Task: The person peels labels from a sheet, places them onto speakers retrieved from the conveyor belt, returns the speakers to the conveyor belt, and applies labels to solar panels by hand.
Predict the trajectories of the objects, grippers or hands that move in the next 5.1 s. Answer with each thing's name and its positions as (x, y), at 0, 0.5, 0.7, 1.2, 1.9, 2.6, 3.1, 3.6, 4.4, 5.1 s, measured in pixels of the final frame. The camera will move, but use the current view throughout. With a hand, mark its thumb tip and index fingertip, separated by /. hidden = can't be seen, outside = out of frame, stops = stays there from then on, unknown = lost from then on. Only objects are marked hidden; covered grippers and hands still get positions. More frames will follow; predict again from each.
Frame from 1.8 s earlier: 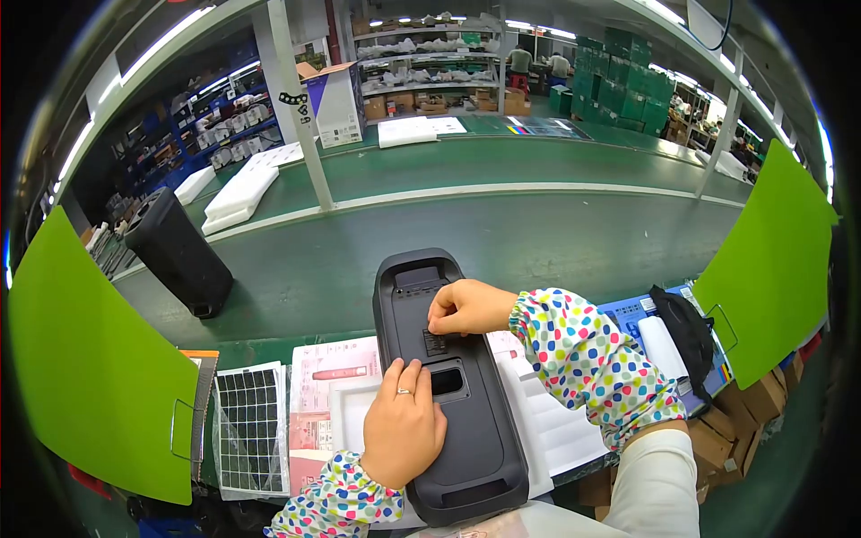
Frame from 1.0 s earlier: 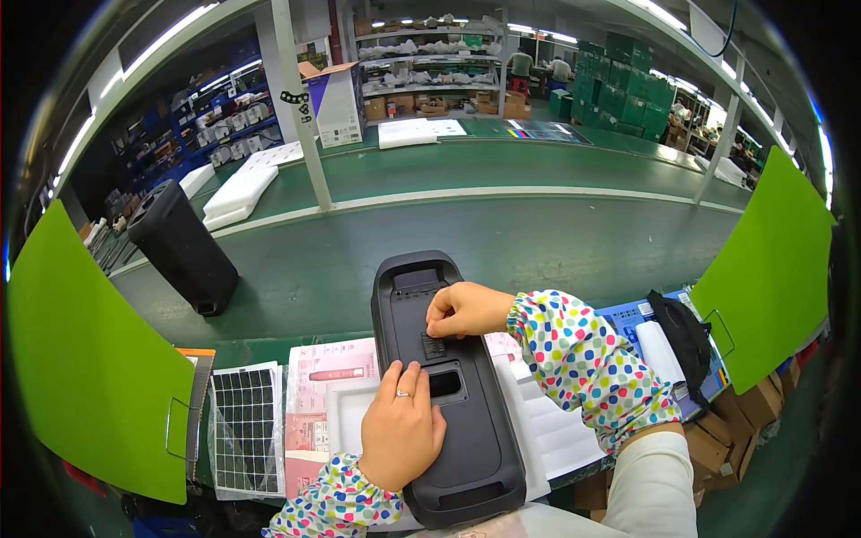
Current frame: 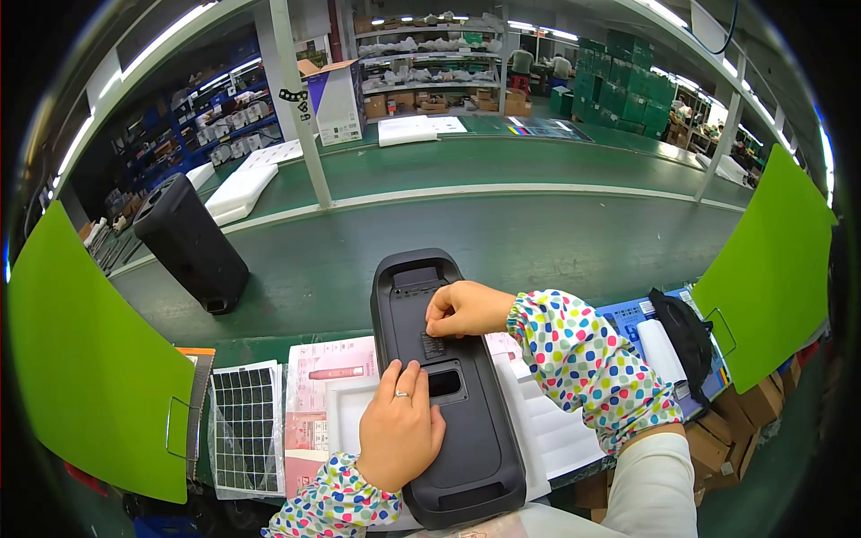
black speaker: (445, 385) (445, 385) (445, 385) (445, 385) (445, 385) (445, 385) (452, 388) (452, 304) (453, 190) (550, 197)
white backing sheet: (561, 425) (561, 425) (561, 425) (561, 425) (561, 425) (561, 425) (561, 425) (561, 425) (561, 425) (591, 413)
right hand: (431, 332)/(445, 334) (431, 333)/(443, 333) (430, 333)/(441, 333) (432, 337)/(436, 332) (429, 331)/(421, 303) (458, 377)/(481, 315) (485, 432)/(500, 396) (485, 402)/(506, 313) (568, 327)/(561, 322) (587, 359)/(588, 349)

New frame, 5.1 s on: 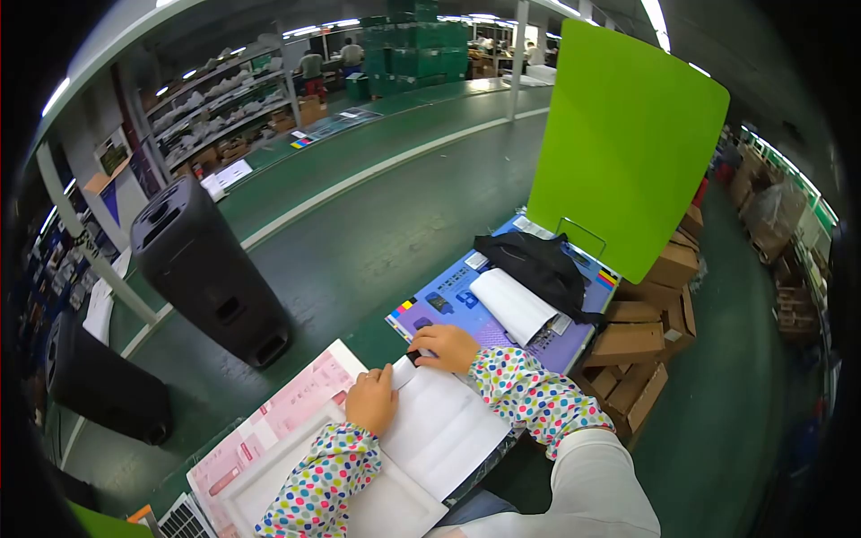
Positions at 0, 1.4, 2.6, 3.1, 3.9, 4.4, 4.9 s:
black speaker: (105, 383) (105, 383) (105, 383) (105, 383) (163, 431) (283, 463) (297, 455)
small black label: (414, 356) (595, 207) (562, 237) (434, 288) (302, 468) (362, 480) (335, 441)
white backing sheet: (441, 424) (504, 306) (510, 312) stops
black waist bag: (538, 269) (559, 230) (538, 276) stops
left hand: (393, 393)/(388, 366) (464, 330)/(452, 317) (437, 367)/(439, 363) (143, 376)/(112, 351) (59, 339)/(54, 315) (178, 364)/(170, 351) (212, 362)/(202, 344)
right hand: (419, 361)/(415, 350) (584, 225)/(599, 207) (552, 266)/(562, 234) (439, 306)/(436, 299) (304, 456)/(303, 459) (364, 469)/(346, 478) (337, 432)/(324, 435)

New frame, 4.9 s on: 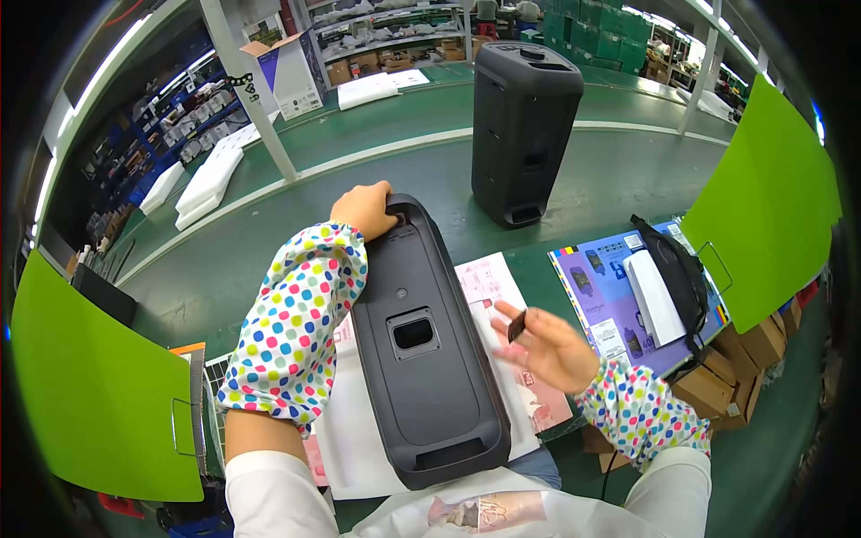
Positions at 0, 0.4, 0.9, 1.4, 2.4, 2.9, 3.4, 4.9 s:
small black label: (517, 325) (405, 283) (399, 291) stops
left hand: (393, 216)/(386, 198) (400, 339)/(390, 316) (441, 371)/(407, 342) stops
right hand: (526, 317)/(505, 317) (403, 268)/(410, 267) (396, 276)/(412, 276) (395, 278)/(411, 278) (393, 278)/(408, 279) (394, 280)/(413, 278) stops

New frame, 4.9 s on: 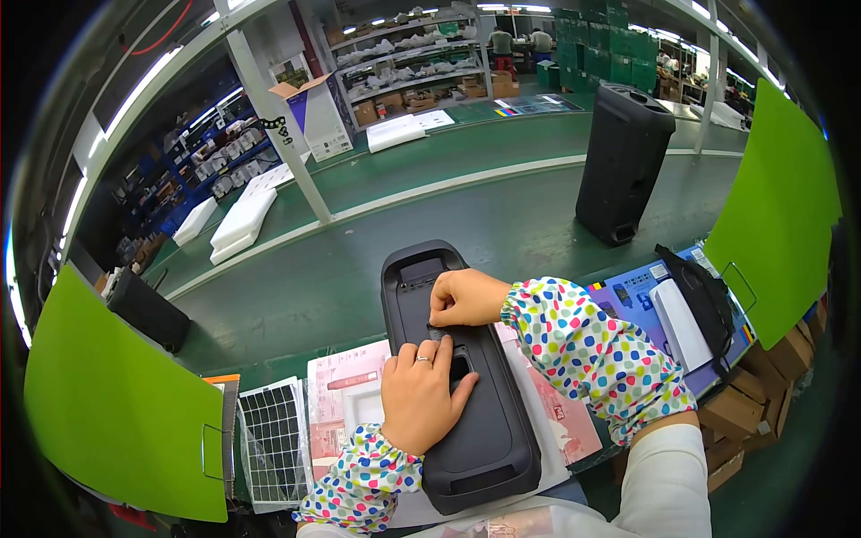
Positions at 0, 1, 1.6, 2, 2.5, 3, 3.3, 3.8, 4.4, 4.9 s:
black speaker: (457, 373) (457, 373) (457, 373) (457, 373) (457, 373) (457, 373) (464, 371) (405, 182) (395, 209) (384, 213)
left hand: (472, 378)/(448, 341) (435, 370)/(432, 338) (433, 367)/(429, 342) (433, 370)/(430, 335) (438, 378)/(437, 339) (414, 273)/(401, 241) (413, 248)/(397, 236) (366, 180)/(360, 153) (398, 221)/(380, 172) (252, 411)/(255, 388)
right hand: (435, 323)/(443, 317) (441, 319)/(436, 292) (436, 321)/(435, 295) (442, 337)/(432, 296) (448, 329)/(431, 298) (475, 377)/(506, 336) (483, 416)/(510, 363) (441, 258)/(457, 195) (464, 252)/(469, 209) (474, 320)/(472, 268)

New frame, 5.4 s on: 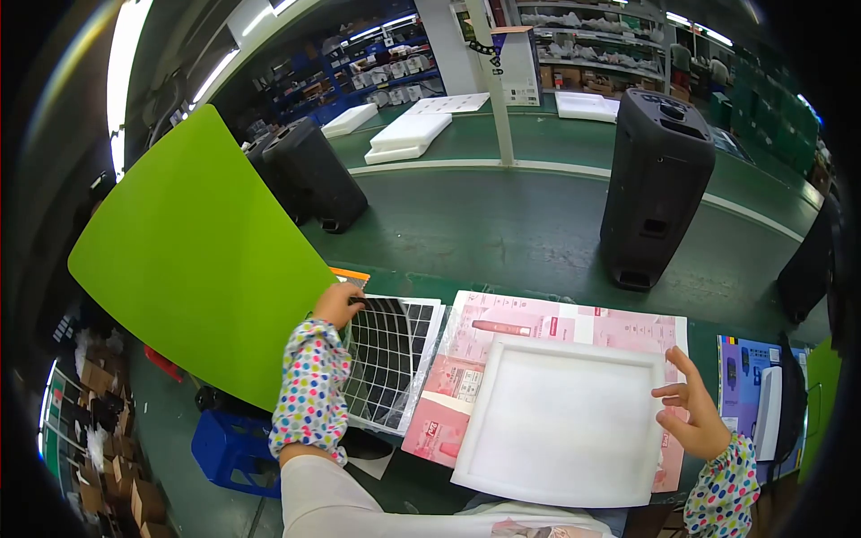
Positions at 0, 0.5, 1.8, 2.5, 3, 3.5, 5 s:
sheet of black labels: (379, 360) (368, 314) (701, 430) (699, 425) (699, 413) (698, 409) (712, 409)
left hand: (362, 308)/(362, 300) (310, 273)/(312, 266) (549, 402)/(566, 386) (653, 397)/(666, 376) (664, 365)/(664, 362) stops
right hand: (660, 421)/(675, 352) (641, 428)/(651, 358) (731, 379)/(726, 376) (680, 373)/(682, 357) stops

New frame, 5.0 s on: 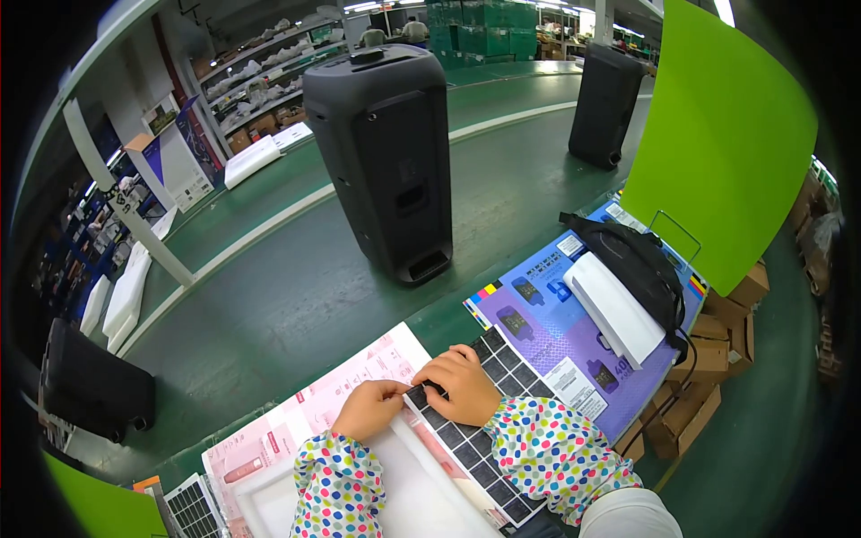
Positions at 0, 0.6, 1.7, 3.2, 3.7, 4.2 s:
sheet of black labels: (484, 428) (481, 438) (465, 442) (467, 449) (453, 456) (459, 457)
small black label: (418, 395) (416, 395) (412, 398) (413, 393) (428, 364) (426, 339)
left hand: (397, 400)/(407, 395) (402, 399)/(409, 391) (405, 397)/(412, 390) (408, 392)/(411, 390) (410, 395)/(413, 394) (232, 400)/(220, 375)
right hand: (429, 389)/(421, 382) (426, 391)/(417, 385) (422, 398)/(420, 395) (432, 408)/(428, 405) (447, 373)/(439, 363) (442, 364)/(435, 340)

